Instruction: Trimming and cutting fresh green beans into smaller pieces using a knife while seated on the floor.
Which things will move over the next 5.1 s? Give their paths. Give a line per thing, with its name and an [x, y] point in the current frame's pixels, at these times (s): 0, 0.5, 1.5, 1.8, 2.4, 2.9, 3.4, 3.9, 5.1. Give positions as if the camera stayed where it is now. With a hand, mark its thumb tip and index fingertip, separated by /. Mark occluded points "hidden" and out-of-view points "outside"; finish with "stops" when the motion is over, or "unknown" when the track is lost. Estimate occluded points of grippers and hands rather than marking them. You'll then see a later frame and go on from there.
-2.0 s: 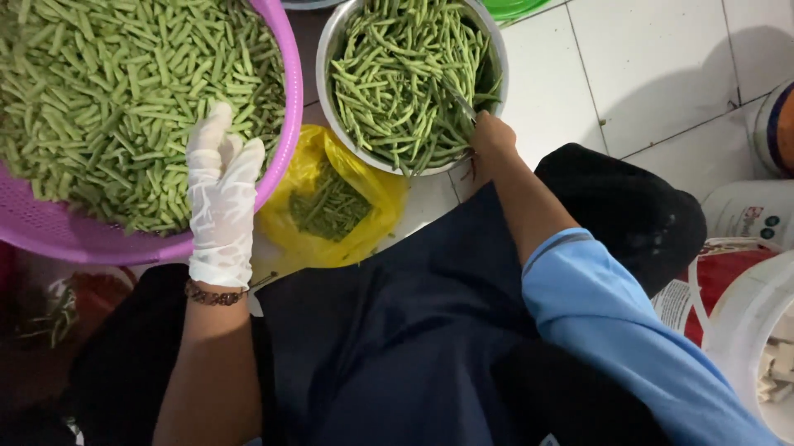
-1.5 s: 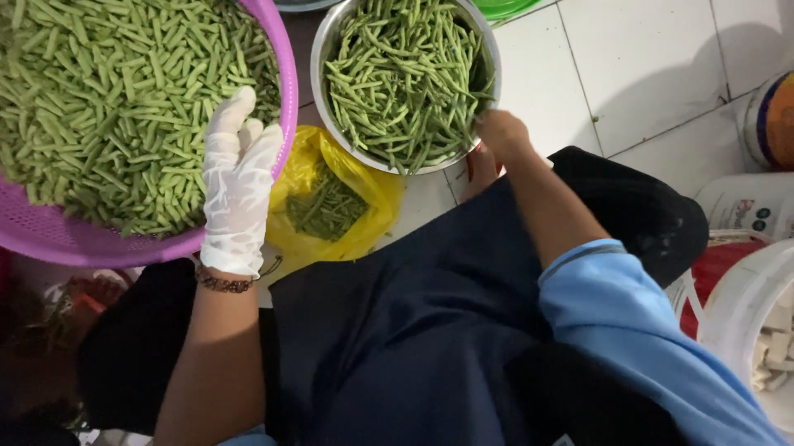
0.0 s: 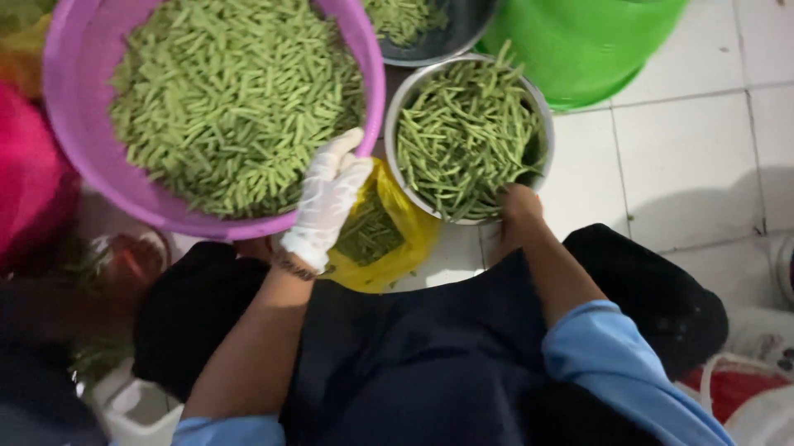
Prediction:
kitchen knife with pale handle: [482, 164] [456, 122] [378, 153] [396, 154] [419, 118] [401, 118] [380, 182] [437, 139] [401, 231]
green bean: hidden [401, 108] [362, 131] [358, 133] [365, 160] [370, 158] [366, 212] [372, 182] hidden
left hand: [369, 161]/[358, 134] [386, 167]/[382, 139] [360, 164]/[350, 141] [359, 164]/[345, 140] [364, 168]/[369, 148] [369, 174]/[366, 145] [368, 178]/[369, 151] [384, 199]/[376, 176] [309, 160]/[285, 106]
right hand: [493, 194]/[499, 191] [424, 164]/[431, 149] [402, 160]/[395, 160] [408, 158]/[400, 138] [434, 114]/[416, 92] [425, 142]/[408, 92] [377, 205]/[379, 148] [472, 127]/[412, 160] [413, 197]/[399, 247]

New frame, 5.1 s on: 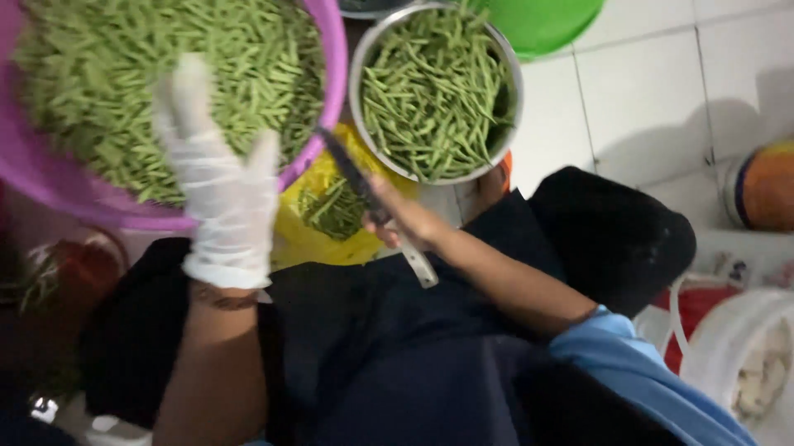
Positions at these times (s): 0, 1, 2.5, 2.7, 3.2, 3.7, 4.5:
kitchen knife with pale handle: [377, 208] [476, 126] [320, 134] [373, 130] [350, 117] [371, 128] [261, 125]
green bean: hidden hidden [316, 141] [299, 141] [296, 139] [298, 140] [267, 134]
left hand: [265, 140]/[226, 78] [313, 147]/[302, 89] [330, 166]/[326, 152] [312, 153]/[311, 140] [285, 136]/[263, 123] [309, 146]/[286, 153] [271, 136]/[243, 139]
right hand: [386, 170]/[377, 225] [480, 147]/[487, 125] [332, 162]/[338, 121] [389, 121]/[352, 131] [375, 143]/[349, 109] [401, 102]/[360, 147] [281, 146]/[263, 116]

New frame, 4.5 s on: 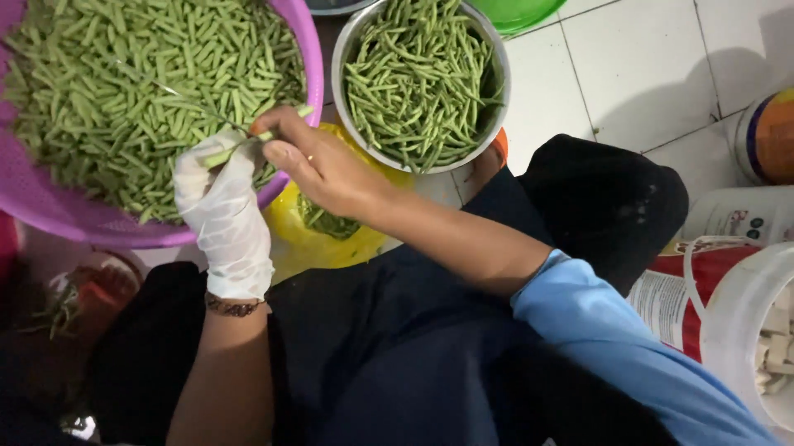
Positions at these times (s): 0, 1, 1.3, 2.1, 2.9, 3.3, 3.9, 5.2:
kitchen knife with pale handle: [246, 131] [479, 79] [486, 25] [334, 154] [333, 115] [376, 180] [351, 127] [294, 126]
green bean: hidden hidden hidden [316, 172] [323, 154] [289, 145] [298, 156] [299, 150]
left hand: [260, 141]/[233, 147] [284, 159]/[259, 107] [317, 151]/[310, 115] [312, 160]/[318, 139] [321, 160]/[321, 144] [278, 149]/[269, 135] [296, 157]/[278, 145] [305, 158]/[301, 148]
right hand: [267, 149]/[248, 122] [470, 86]/[471, 78] [472, 60]/[474, 59] [364, 211]/[334, 137] [328, 156]/[311, 111] [387, 175]/[354, 141] [374, 105]/[329, 132] [296, 129]/[296, 129]

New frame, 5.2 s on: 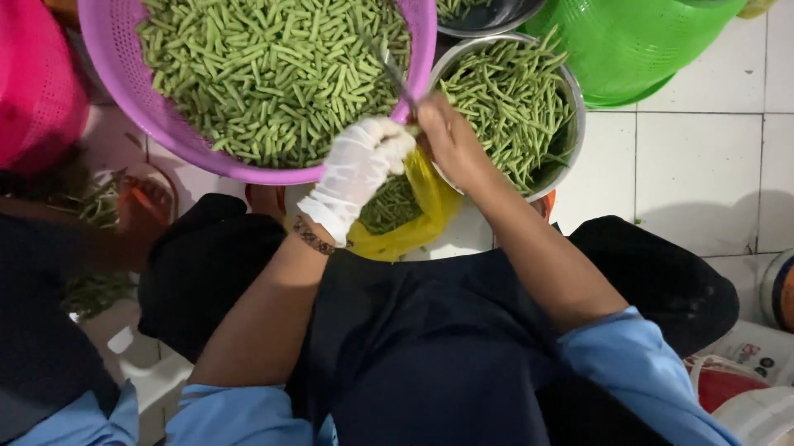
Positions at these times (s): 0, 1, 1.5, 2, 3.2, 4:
kitchen knife with pale handle: [412, 107] [491, 153] [560, 109] [472, 182] [500, 142] [439, 144]
green bean: hidden hidden hidden [417, 162] [419, 160] [397, 187]
left hand: [411, 138]/[405, 129] [354, 102]/[360, 55] [428, 142]/[429, 120] [419, 146]/[424, 139] [427, 144]/[434, 134] [419, 149]/[410, 96]
right hand: [417, 109]/[408, 111] [492, 157]/[490, 152] [537, 104]/[527, 103] [486, 222]/[472, 150] [530, 121]/[462, 149] [457, 146]/[429, 122]

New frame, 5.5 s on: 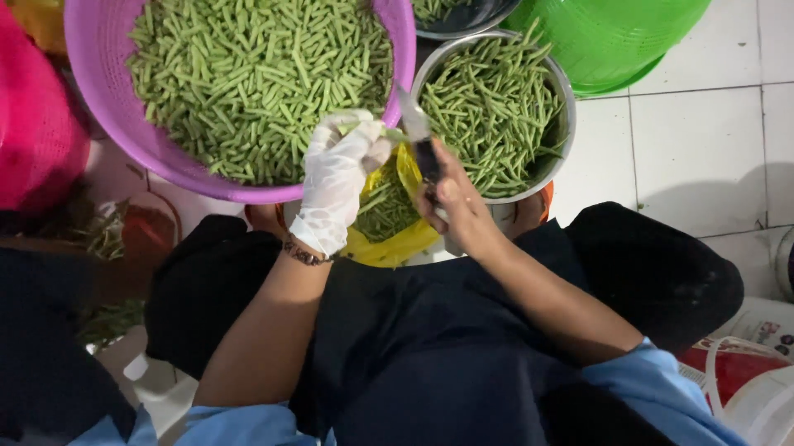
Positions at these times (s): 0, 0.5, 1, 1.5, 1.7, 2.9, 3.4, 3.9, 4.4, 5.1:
kitchen knife with pale handle: [428, 164] [450, 116] [428, 112] [442, 127] [433, 167] [451, 144] [491, 116] [508, 120] [440, 159] [445, 131]
green bean: hidden hidden hidden hidden hidden hidden hidden [478, 97] [394, 167] [381, 177]
left hand: [378, 122]/[365, 115] [384, 127]/[363, 123] [392, 133]/[367, 127] [371, 124]/[368, 99] [391, 136]/[386, 107] [335, 120]/[298, 66] [386, 137]/[370, 94] [408, 139]/[407, 117] [404, 139]/[394, 122] [399, 154]/[396, 126]
right hand: [449, 178]/[421, 132] [466, 117]/[419, 108] [449, 123]/[401, 120] [472, 122]/[419, 140] [456, 174]/[434, 133] [441, 154]/[434, 180] [490, 123]/[497, 126] [488, 130]/[482, 135] [436, 174]/[442, 130] [471, 122]/[426, 134]

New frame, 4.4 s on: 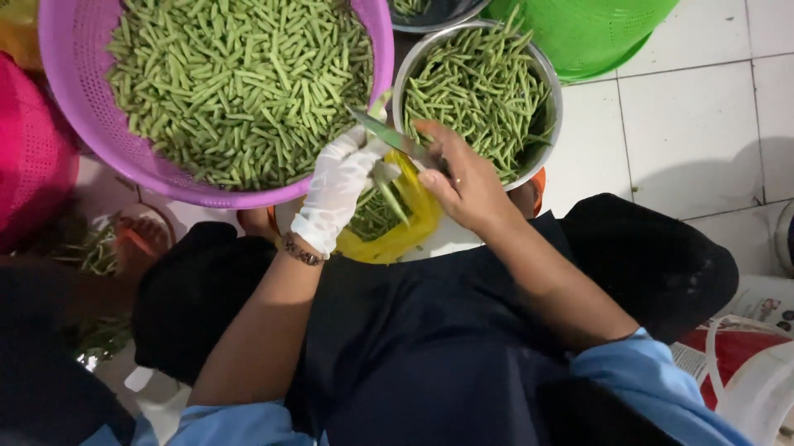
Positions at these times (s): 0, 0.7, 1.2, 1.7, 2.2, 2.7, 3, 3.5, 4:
kitchen knife with pale handle: [422, 156] [426, 128] [401, 105] [356, 114] [351, 93] [401, 114] [423, 169] [472, 152] [473, 158]
green bean: [378, 167] [365, 177] [365, 162] [353, 137] [304, 104] [339, 111] hidden hidden hidden
left hand: [387, 138]/[377, 122] [381, 154]/[378, 125] [378, 157]/[371, 138] [364, 142]/[354, 127] [303, 112]/[287, 100] [321, 116]/[307, 106] [266, 109]/[163, 66] [329, 110]/[304, 49] [353, 114]/[332, 68]
right hand: [418, 172]/[423, 128] [450, 118]/[408, 133] [416, 94]/[395, 153] [349, 126]/[348, 112] [358, 106]/[346, 66] [418, 86]/[382, 120] [429, 154]/[410, 167] [470, 158]/[468, 146] [472, 164]/[475, 158]

